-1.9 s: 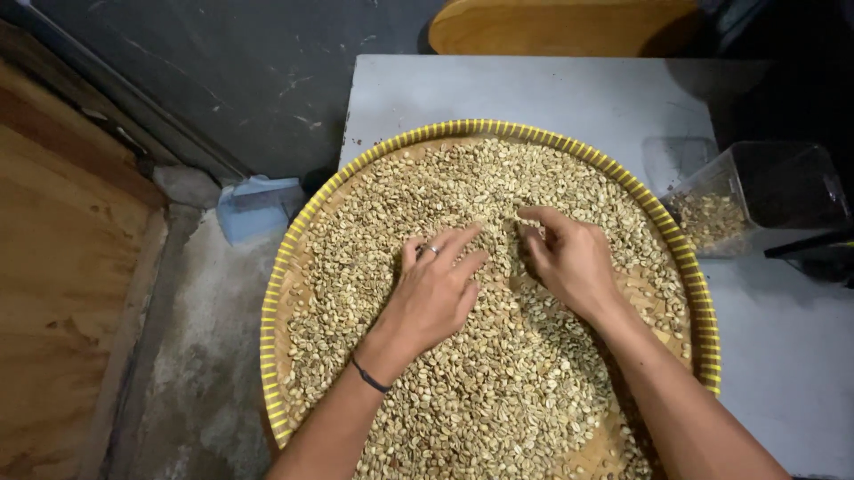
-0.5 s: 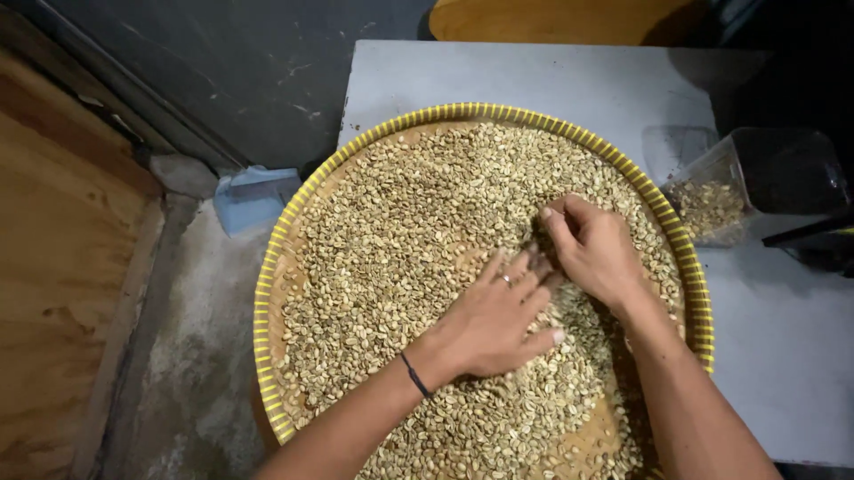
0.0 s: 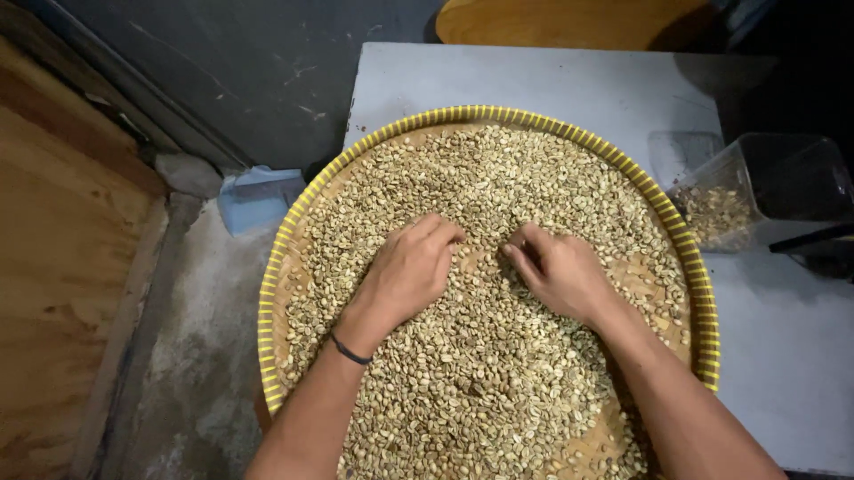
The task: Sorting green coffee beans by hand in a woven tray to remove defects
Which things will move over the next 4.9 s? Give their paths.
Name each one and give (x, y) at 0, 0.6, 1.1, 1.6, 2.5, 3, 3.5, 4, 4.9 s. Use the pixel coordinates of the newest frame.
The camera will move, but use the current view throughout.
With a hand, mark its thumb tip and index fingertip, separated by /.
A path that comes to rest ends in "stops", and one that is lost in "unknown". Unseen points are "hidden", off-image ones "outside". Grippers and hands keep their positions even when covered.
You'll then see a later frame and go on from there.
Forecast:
left hand: (446, 252)/(464, 244) (485, 283)/(489, 278) (479, 267)/(472, 272) (442, 229)/(444, 231) (445, 254)/(462, 266) (458, 302)/(469, 293) (455, 283)/(459, 276) (452, 302)/(460, 300) (458, 281)/(456, 293)
right hand: (511, 259)/(514, 255) (523, 274)/(510, 266) (516, 281)/(511, 270) (503, 282)/(503, 263) (508, 350)/(497, 328) (511, 305)/(502, 299) (478, 376)/(476, 341) (516, 280)/(524, 286) (485, 325)/(486, 330)

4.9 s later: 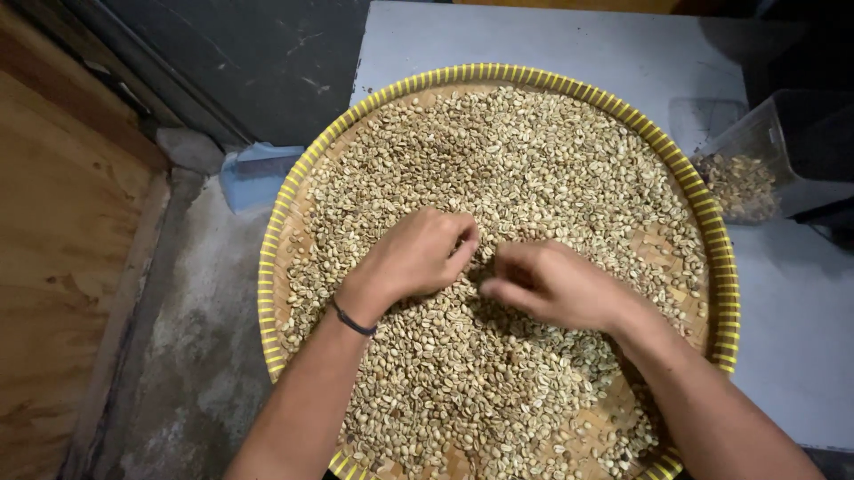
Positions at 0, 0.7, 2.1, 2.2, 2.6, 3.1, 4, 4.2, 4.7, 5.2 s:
left hand: (469, 245)/(466, 258) (474, 233)/(475, 246) (465, 283)/(468, 285) (463, 273)/(465, 278) (457, 253)/(466, 255) (476, 258)/(482, 256) (472, 291)/(470, 293) (466, 303)/(466, 298) (472, 283)/(468, 282) (461, 253)/(465, 248)
right hand: (496, 290)/(496, 296) (527, 255)/(510, 249) (531, 262)/(529, 263) (535, 269)/(529, 265) (510, 265)/(497, 259) (535, 248)/(534, 242) (510, 273)/(500, 268) (520, 265)/(509, 260) (509, 304)/(496, 297) (489, 304)/(486, 299)

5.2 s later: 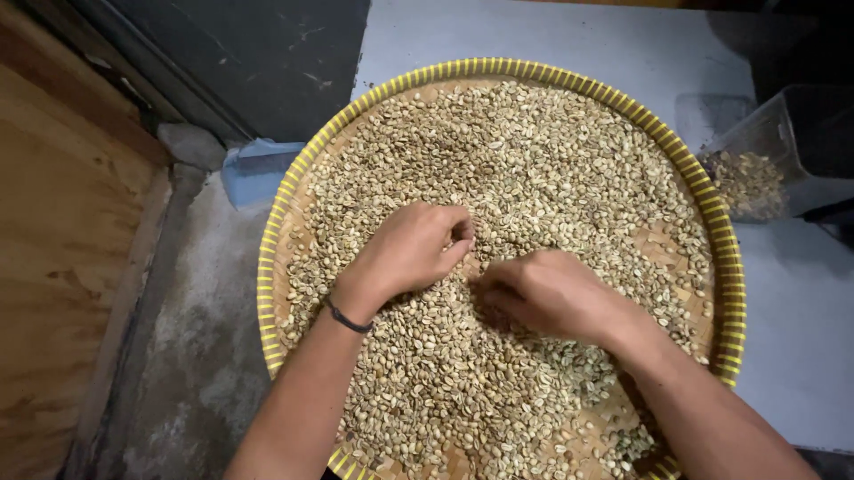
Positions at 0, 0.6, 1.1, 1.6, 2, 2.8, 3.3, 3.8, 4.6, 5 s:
left hand: (461, 248)/(466, 243) (500, 239)/(503, 234) (451, 241)/(463, 235) (462, 261)/(464, 256) (447, 249)/(455, 247) (457, 265)/(464, 260) (450, 271)/(442, 274) (440, 204)/(443, 214) (444, 243)/(453, 235) (427, 187)/(430, 201)
right hand: (489, 299)/(486, 294) (563, 224)/(536, 232) (530, 252)/(523, 244) (509, 281)/(488, 271) (498, 266)/(479, 260) (528, 241)/(520, 241) (502, 238)/(478, 223) (493, 244)/(483, 239) (496, 247)/(493, 237) (480, 235)/(471, 228)

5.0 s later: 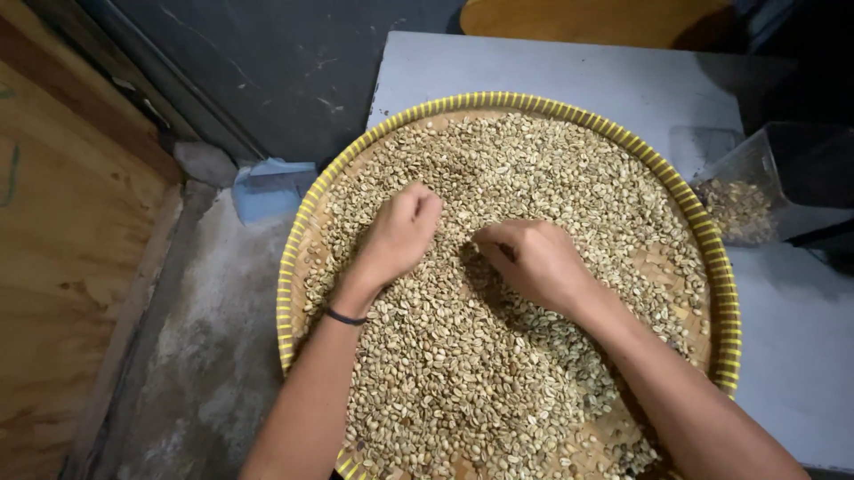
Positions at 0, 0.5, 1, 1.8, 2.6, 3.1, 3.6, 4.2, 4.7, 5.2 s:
left hand: (439, 209)/(441, 223) (443, 221)/(448, 226) (444, 254)/(443, 264) (455, 218)/(455, 236) (442, 239)/(447, 240) (430, 218)/(423, 215) (523, 275)/(515, 265) (453, 249)/(462, 245) (471, 254)/(474, 257) (461, 235)/(461, 246)
right hand: (488, 255)/(479, 248) (493, 264)/(494, 263) (490, 245)/(476, 238) (517, 222)/(510, 224) (470, 289)/(462, 284) (494, 271)/(495, 266) (550, 215)/(535, 216) (525, 240)/(512, 240) (521, 241)/(506, 241) (503, 266)/(492, 261)

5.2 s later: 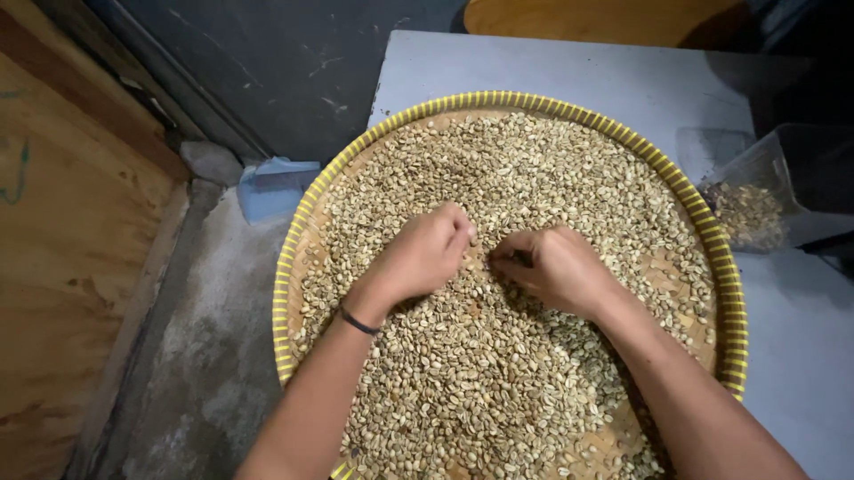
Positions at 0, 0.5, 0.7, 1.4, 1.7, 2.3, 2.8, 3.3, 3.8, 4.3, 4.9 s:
left hand: (460, 239)/(460, 250) (440, 205)/(445, 207) (435, 247)/(425, 260) (428, 219)/(427, 224) (445, 269)/(448, 269) (452, 259)/(446, 265) (432, 232)/(437, 242) (431, 259)/(431, 262) (443, 268)/(429, 276) (459, 221)/(462, 234) (458, 240)/(459, 242)
right hand: (502, 271)/(491, 265) (492, 278)/(493, 269) (511, 246)/(517, 246) (495, 281)/(505, 270) (516, 263)/(520, 251) (498, 267)/(486, 258) (495, 271)/(494, 256) (497, 253)/(480, 237) (473, 259)/(473, 251) (533, 221)/(532, 215) (489, 271)/(478, 262)

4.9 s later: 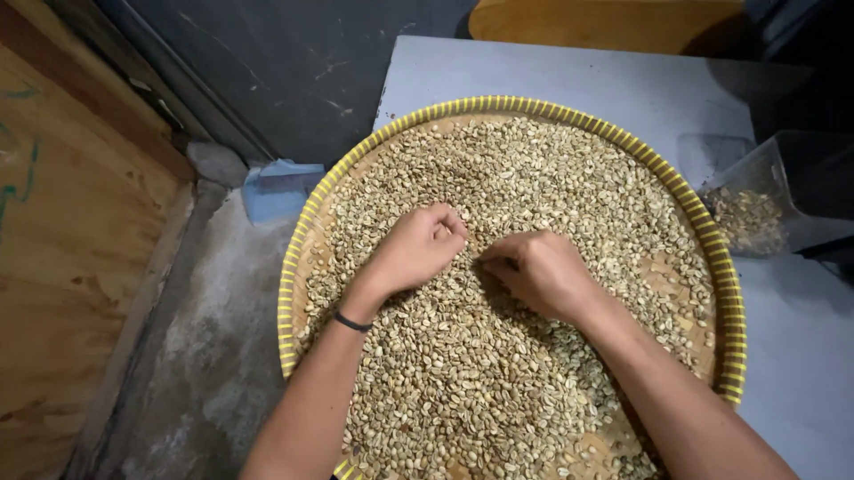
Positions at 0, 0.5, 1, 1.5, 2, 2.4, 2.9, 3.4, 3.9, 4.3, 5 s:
left hand: (463, 240)/(463, 242) (476, 270)/(485, 265) (474, 245)/(475, 250) (459, 230)/(465, 228) (469, 309)/(463, 309) (447, 215)/(454, 230) (473, 293)/(474, 286) (450, 226)/(457, 241) (474, 285)/(473, 283) (471, 281)/(462, 287) (456, 227)/(465, 231)
right hand: (493, 271)/(482, 262) (523, 255)/(513, 252) (502, 284)/(508, 278) (527, 241)/(522, 241) (522, 259)/(506, 267) (479, 315)/(479, 311) (540, 248)/(522, 249) (493, 294)/(490, 289) (540, 248)/(528, 253) (505, 270)/(501, 268) (537, 236)/(542, 222)

